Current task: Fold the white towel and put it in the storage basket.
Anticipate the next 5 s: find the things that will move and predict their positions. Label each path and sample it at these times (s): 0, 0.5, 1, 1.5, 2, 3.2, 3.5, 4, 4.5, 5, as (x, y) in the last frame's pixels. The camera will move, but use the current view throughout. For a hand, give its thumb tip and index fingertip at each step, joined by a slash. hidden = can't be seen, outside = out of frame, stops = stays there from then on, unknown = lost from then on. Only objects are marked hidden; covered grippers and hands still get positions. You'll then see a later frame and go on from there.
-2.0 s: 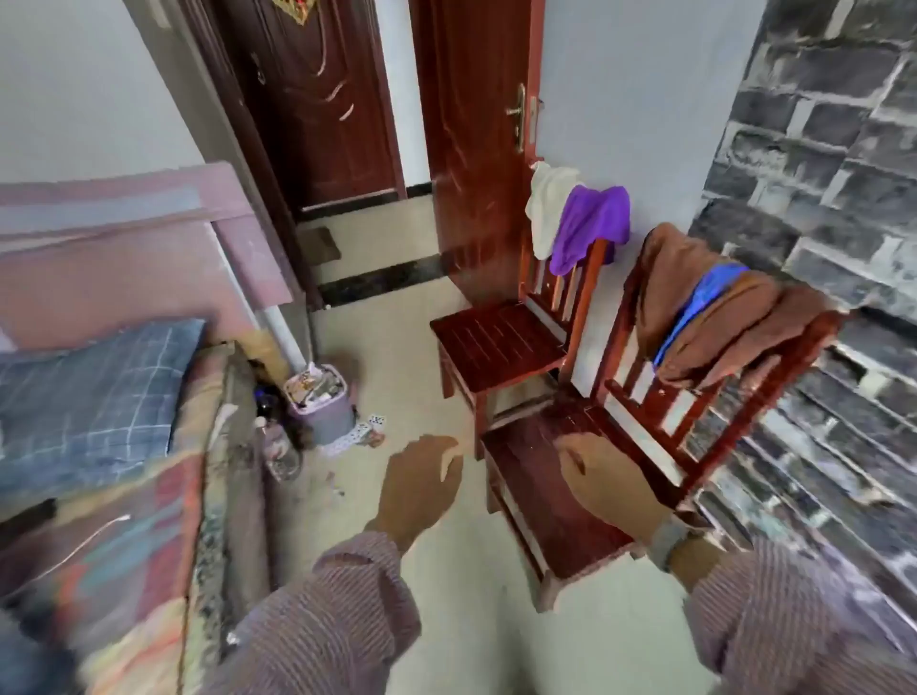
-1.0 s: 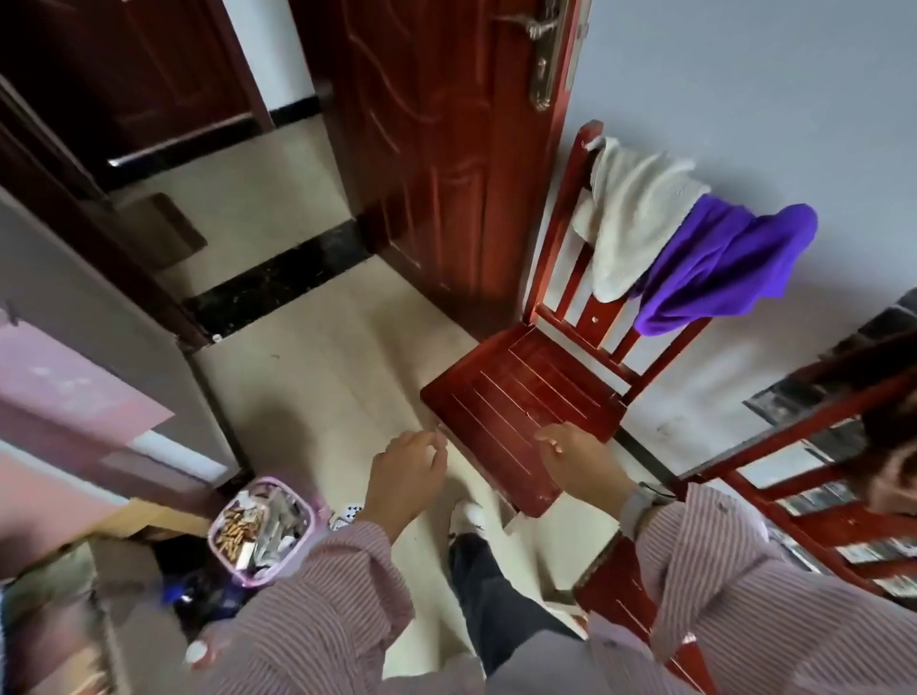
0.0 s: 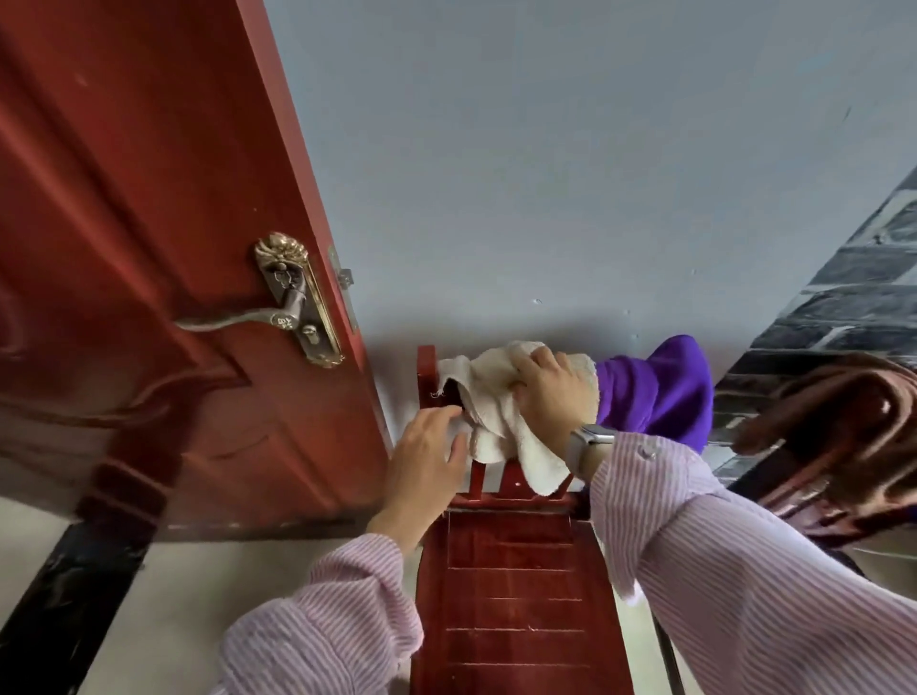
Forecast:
white towel: (509, 401) (565, 648) (635, 613) (632, 557) (569, 525) (615, 597) (605, 556) (587, 566) (595, 577) (594, 582)
left hand: (462, 426)/(459, 400) (573, 582)/(570, 570) (691, 601)/(675, 542) (709, 526)/(723, 528) (633, 461)/(649, 465) (624, 545)/(630, 534) (490, 500)/(497, 477) (487, 489)/(494, 473) (484, 527)/(492, 521) (482, 534)/(486, 524)
right hand: (527, 383)/(515, 350) (618, 592)/(601, 567) (725, 589)/(722, 570) (651, 628)/(656, 585) (608, 547)/(612, 547) (701, 530)/(706, 565) (814, 564)/(802, 580) (772, 570)/(754, 549) (784, 576)/(758, 550) (780, 582)/(765, 565)

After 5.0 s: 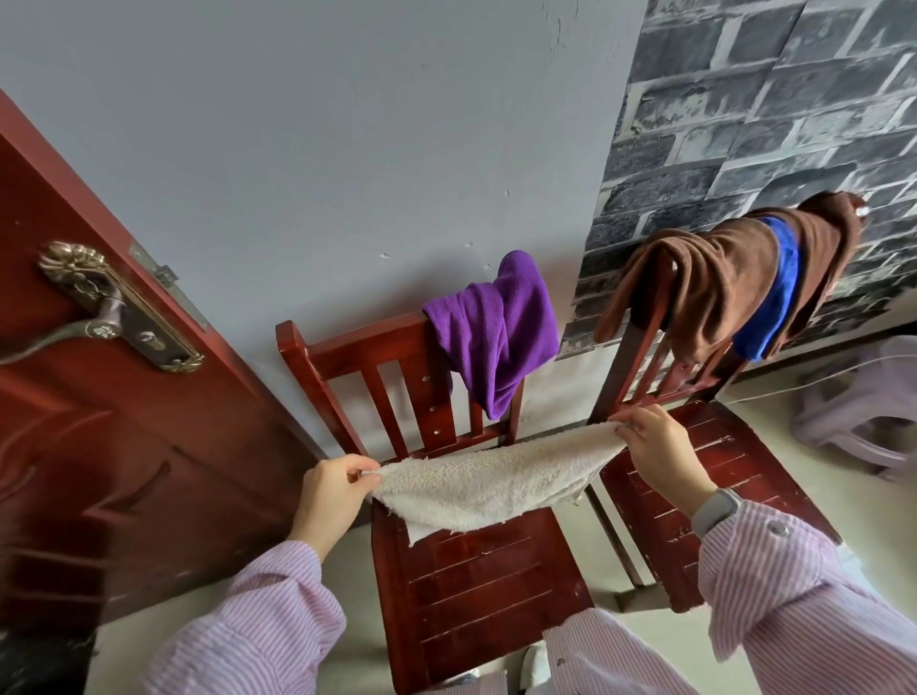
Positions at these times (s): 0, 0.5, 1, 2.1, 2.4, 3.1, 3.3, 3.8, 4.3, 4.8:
white towel: (494, 483) (469, 453) (470, 546) (471, 565) (470, 563) (476, 575) (474, 575) (474, 576) (483, 574) (489, 502)
left hand: (377, 473)/(380, 464) (348, 437)/(351, 437) (389, 644)/(390, 645) (408, 502)/(403, 499) (428, 604)/(428, 594) (408, 518)/(407, 519) (410, 516)/(409, 516) (400, 529)/(400, 523) (396, 546)/(394, 538) (382, 528)/(382, 525)
right hand: (622, 426)/(612, 418) (589, 406)/(583, 402) (586, 614)/(575, 608) (501, 474)/(500, 472) (520, 569)/(516, 567) (518, 494)/(525, 497) (516, 494)/(522, 502) (538, 499)/(541, 503) (566, 508)/(569, 511) (596, 463)/(594, 462)

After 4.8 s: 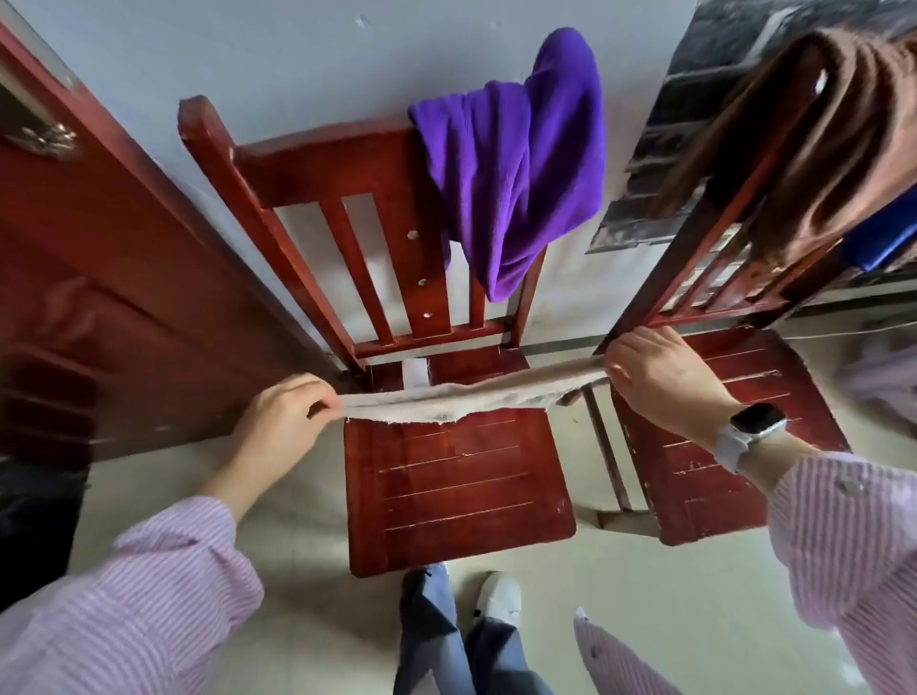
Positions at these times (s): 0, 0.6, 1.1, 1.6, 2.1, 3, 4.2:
white towel: (470, 397) (473, 390) (459, 389) (439, 354) (457, 472) (460, 461) (465, 462)
left hand: (331, 408)/(330, 404) (325, 369)/(316, 362) (311, 384)/(317, 371) (294, 331)/(298, 323) (352, 571)/(362, 561) (364, 434)/(370, 438) (407, 448)/(395, 424)
right hand: (620, 369)/(617, 367) (625, 331)/(626, 326) (613, 349)/(605, 345) (582, 298)/(582, 300) (577, 515)/(570, 520) (526, 399)/(531, 401) (511, 422)/(509, 398)

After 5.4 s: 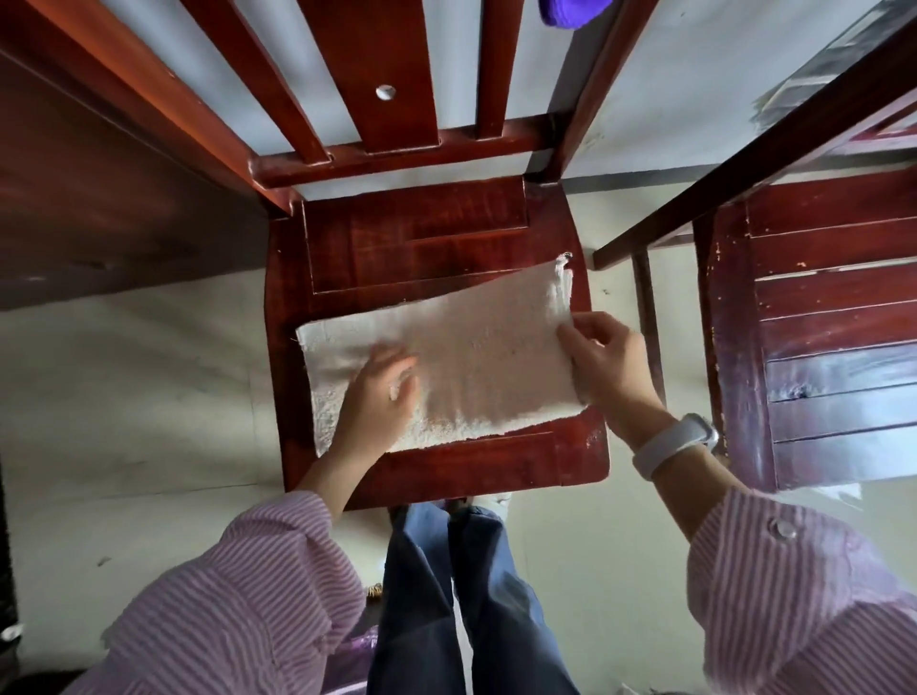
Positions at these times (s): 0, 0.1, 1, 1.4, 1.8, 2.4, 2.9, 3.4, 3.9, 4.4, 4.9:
white towel: (451, 361) (425, 371) (367, 374) (368, 376) (369, 378) (360, 375) (371, 377) (376, 382) (404, 348) (406, 349) (415, 355)
left hand: (413, 371)/(417, 346) (381, 359)/(397, 348) (303, 378)/(323, 395) (304, 370)/(303, 379) (303, 346)/(312, 350) (326, 419)/(319, 429) (311, 426)/(308, 435) (369, 382)/(372, 330) (370, 387)/(348, 334) (345, 327)/(337, 316) (377, 327)/(364, 326)
right hand: (560, 321)/(555, 320) (481, 335)/(478, 330) (391, 400)/(370, 365) (387, 416)/(371, 370) (382, 398)/(367, 362) (372, 404)/(359, 366) (384, 417)/(374, 377) (391, 419)/(425, 427) (426, 386)/(423, 335) (445, 385)/(453, 376) (474, 369)/(468, 376)

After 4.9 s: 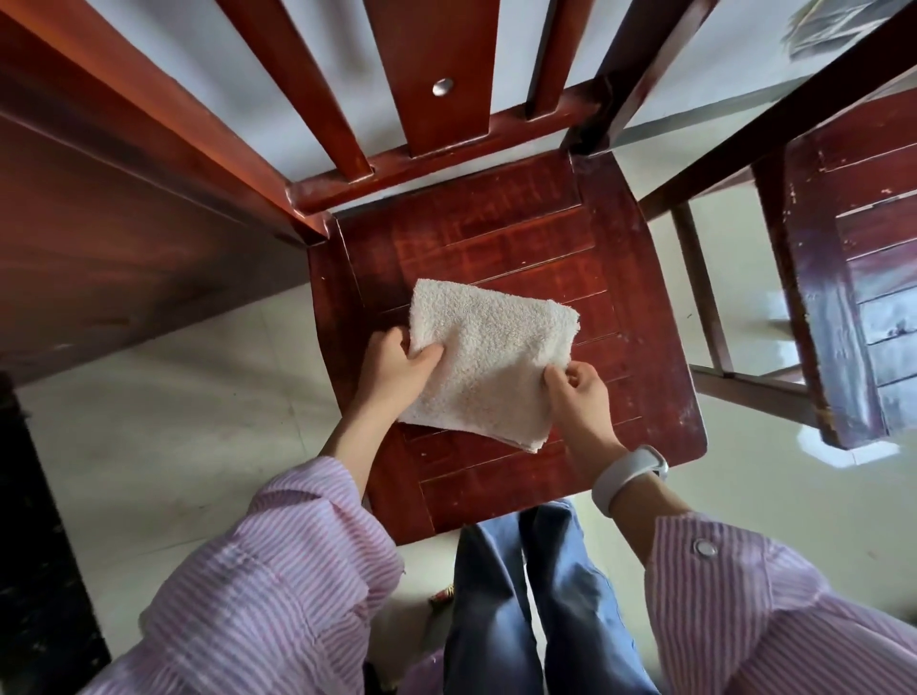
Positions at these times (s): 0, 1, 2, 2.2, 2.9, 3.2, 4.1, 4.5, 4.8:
white towel: (487, 363) outside hidden hidden hidden outside outside stops
left hand: (442, 340)/(425, 340) outside unknown
right hand: (552, 366)/(548, 375) outside unknown

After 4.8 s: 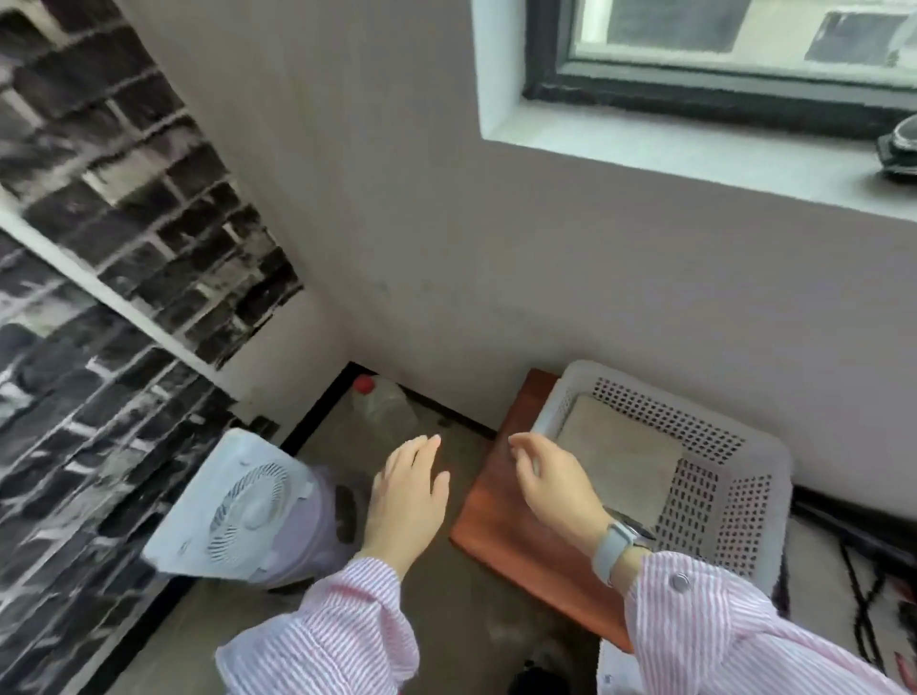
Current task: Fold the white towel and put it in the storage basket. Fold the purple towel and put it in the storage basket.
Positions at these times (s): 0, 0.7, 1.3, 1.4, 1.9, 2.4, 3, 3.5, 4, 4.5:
right hand: (525, 445)/(514, 433) outside unknown

